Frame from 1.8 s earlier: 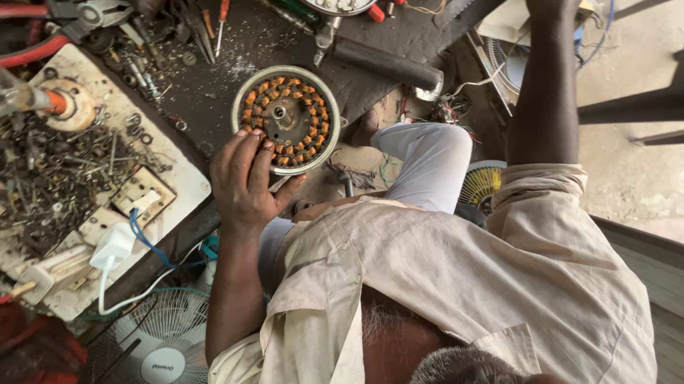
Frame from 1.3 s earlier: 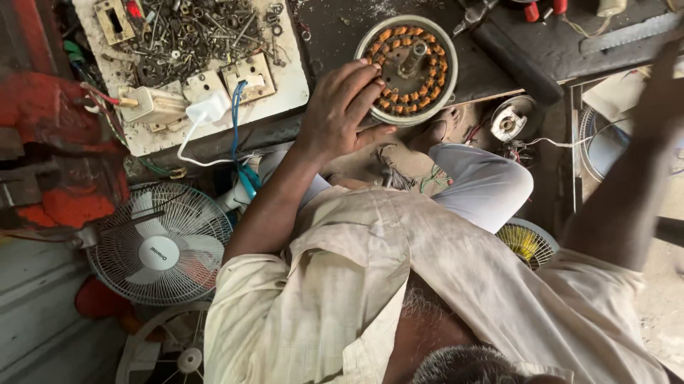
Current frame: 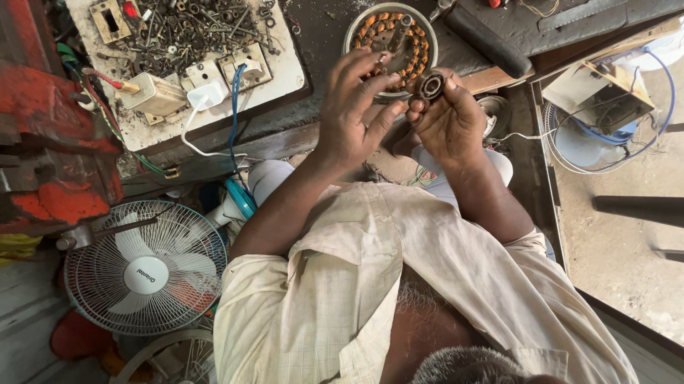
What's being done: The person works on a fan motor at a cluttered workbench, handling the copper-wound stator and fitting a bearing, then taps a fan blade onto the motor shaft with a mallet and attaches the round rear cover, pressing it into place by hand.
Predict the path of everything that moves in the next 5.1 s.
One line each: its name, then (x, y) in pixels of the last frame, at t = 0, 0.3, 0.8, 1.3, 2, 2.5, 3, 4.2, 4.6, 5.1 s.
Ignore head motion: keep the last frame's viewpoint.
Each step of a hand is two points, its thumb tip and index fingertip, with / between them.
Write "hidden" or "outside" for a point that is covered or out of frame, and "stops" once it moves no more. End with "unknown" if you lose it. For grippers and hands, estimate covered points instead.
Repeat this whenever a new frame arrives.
copper-wound stator in round metal housing: (390, 50) (390, 50) (390, 50) (390, 50) (390, 50) (390, 50) (390, 50) (390, 50) (385, 48) (376, 9)
small steel ball bearing: (431, 85) (437, 55) (392, 18) (383, 41) (393, 44) (387, 45) (387, 45) (387, 45) (387, 45) outside
left hand: (399, 104)/(393, 78) (384, 84)/(365, 49) (388, 92)/(371, 62) (392, 97)/(374, 65) (386, 93)/(370, 65) (384, 89)/(367, 62) (384, 89)/(367, 62) (395, 112)/(378, 61) (394, 105)/(376, 63) (382, 60)/(363, 11)
right hand: (452, 83)/(433, 75) (460, 63)/(455, 57) (421, 41)/(422, 2) (410, 60)/(406, 26) (406, 75)/(413, 35) outside outside (532, 1)/outside (490, 15)/outside (569, 2)/outside

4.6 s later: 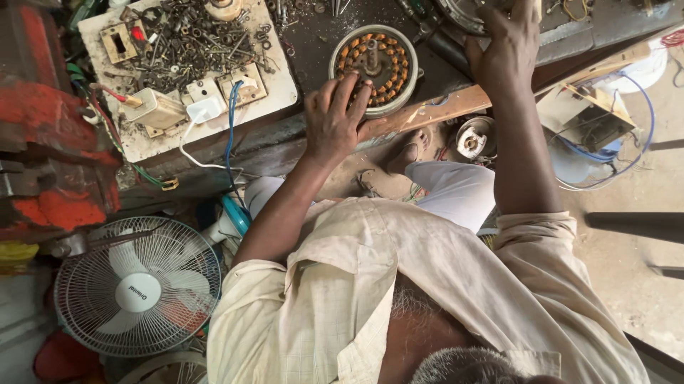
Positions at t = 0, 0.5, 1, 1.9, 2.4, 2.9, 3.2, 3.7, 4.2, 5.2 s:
copper-wound stator in round metal housing: (374, 69) (367, 34) (364, 28) hidden hidden hidden hidden hidden hidden hidden
round ribbed metal motor cover: (468, 13) (536, 16) (440, 102) (388, 103) (388, 104) (389, 107) (390, 109) (383, 102) (399, 96) (399, 102)
hammer with dark handle: (448, 49) (448, 49) (448, 49) (448, 49) (448, 49) (448, 49) (448, 49) (448, 49) (451, 55) (437, 92)
small steel ball bearing: (371, 65) (372, 24) hidden hidden hidden hidden hidden hidden hidden hidden
small steel ball bearing: hidden hidden hidden (412, 119) (372, 106) stops
left hand: (385, 123)/(367, 84) (373, 82)/(354, 37) (354, 34)/(331, 1) (347, 79)/(341, 57) (352, 81)/(342, 55) (353, 85)/(345, 63) (355, 86)/(347, 67) (385, 143)/(357, 88) (366, 139)/(362, 101) (385, 153)/(367, 106)
right hand: (472, 41)/(481, 16) (542, 29)/(545, 11) (469, 134)/(469, 132) (410, 130)/(412, 104) (383, 119)/(383, 93) (395, 120)/(389, 93) (392, 123)/(390, 95) (392, 118)/(383, 85) (473, 66)/(488, 26) (464, 121)/(478, 78)

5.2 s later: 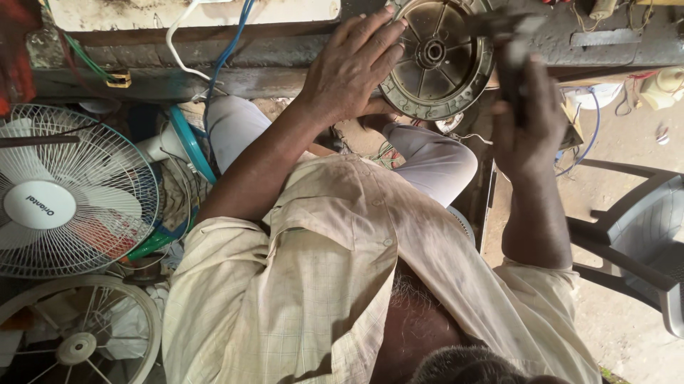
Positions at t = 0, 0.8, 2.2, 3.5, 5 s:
round ribbed metal motor cover: (434, 55) (431, 62) (422, 62) (412, 38) (412, 40)
hammer with dark handle: (512, 62) (477, 78) (504, 80) (445, 71) (439, 71)
left hand: (395, 109)/(392, 47) (397, 92)/(386, 50) (370, 70)/(380, 54) (357, 69)/(377, 48) (364, 66)/(385, 55)
right hand: (499, 100)/(533, 57) (474, 112)/(499, 74) (496, 122)/(527, 87) (440, 113)/(465, 67) (437, 116)/(455, 73)

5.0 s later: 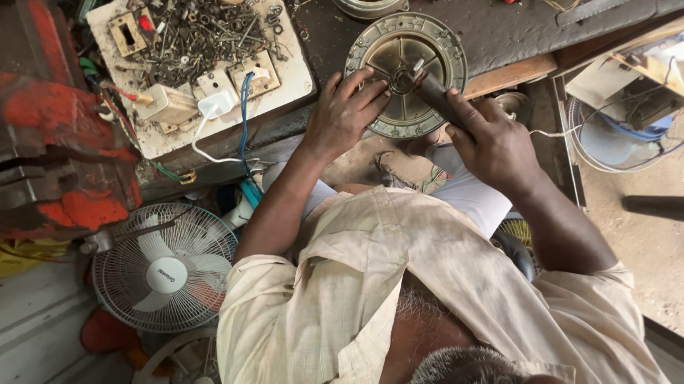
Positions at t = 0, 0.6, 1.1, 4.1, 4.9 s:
left hand: (370, 110)/(386, 95) (373, 106)/(387, 91) (371, 108)/(383, 94) outside/(506, 355) (402, 232)/(399, 196)

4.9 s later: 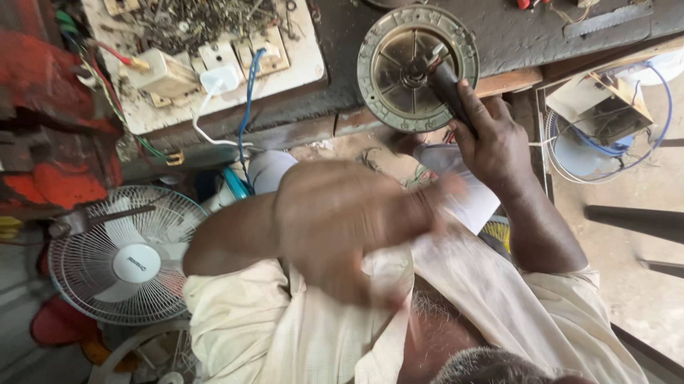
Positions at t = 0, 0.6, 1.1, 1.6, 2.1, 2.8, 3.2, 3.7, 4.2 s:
hammer with dark handle: (448, 87) (448, 88) (449, 88) (452, 90) (456, 86) (473, 77) (494, 78) (555, 46) (518, 33)
left hand: (444, 236)/(446, 197) (479, 350)/(487, 325) (532, 376)/(549, 350) (512, 367)/(532, 345) (370, 123)/(342, 80) (386, 134)/(391, 119) (379, 125)/(382, 115) (369, 124)/(374, 115) (366, 128)/(372, 119)
right hand: (451, 126)/(464, 81) (451, 125)/(465, 82) (453, 125)/(467, 84) (461, 125)/(472, 86) (456, 123)/(469, 81) (475, 112)/(496, 77) (495, 115)/(520, 84) (542, 53)/(548, 34) (511, 44)/(527, 15)

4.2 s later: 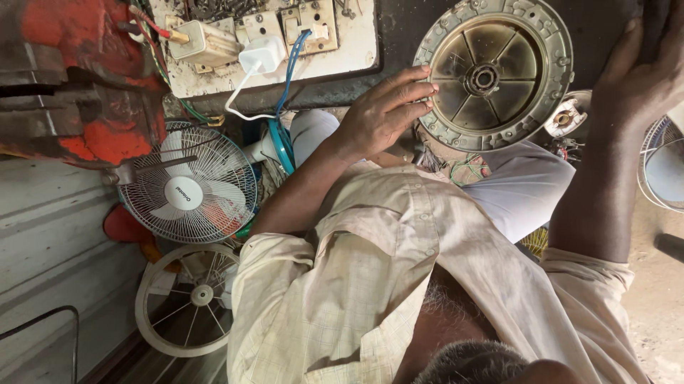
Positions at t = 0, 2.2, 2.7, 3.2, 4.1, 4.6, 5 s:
round ribbed metal motor cover: (492, 75) hidden hidden outside (562, 219) (511, 101) (510, 90)
small steel ball bearing: (484, 79) hidden hidden hidden (533, 240) (479, 122) (489, 81)
left hand: (419, 115)/(427, 108) (393, 104)/(385, 70) (395, 105)/(387, 72) (403, 116)/(398, 79) (393, 166)/(405, 136) (426, 150)/(430, 83) (430, 144)/(440, 106)

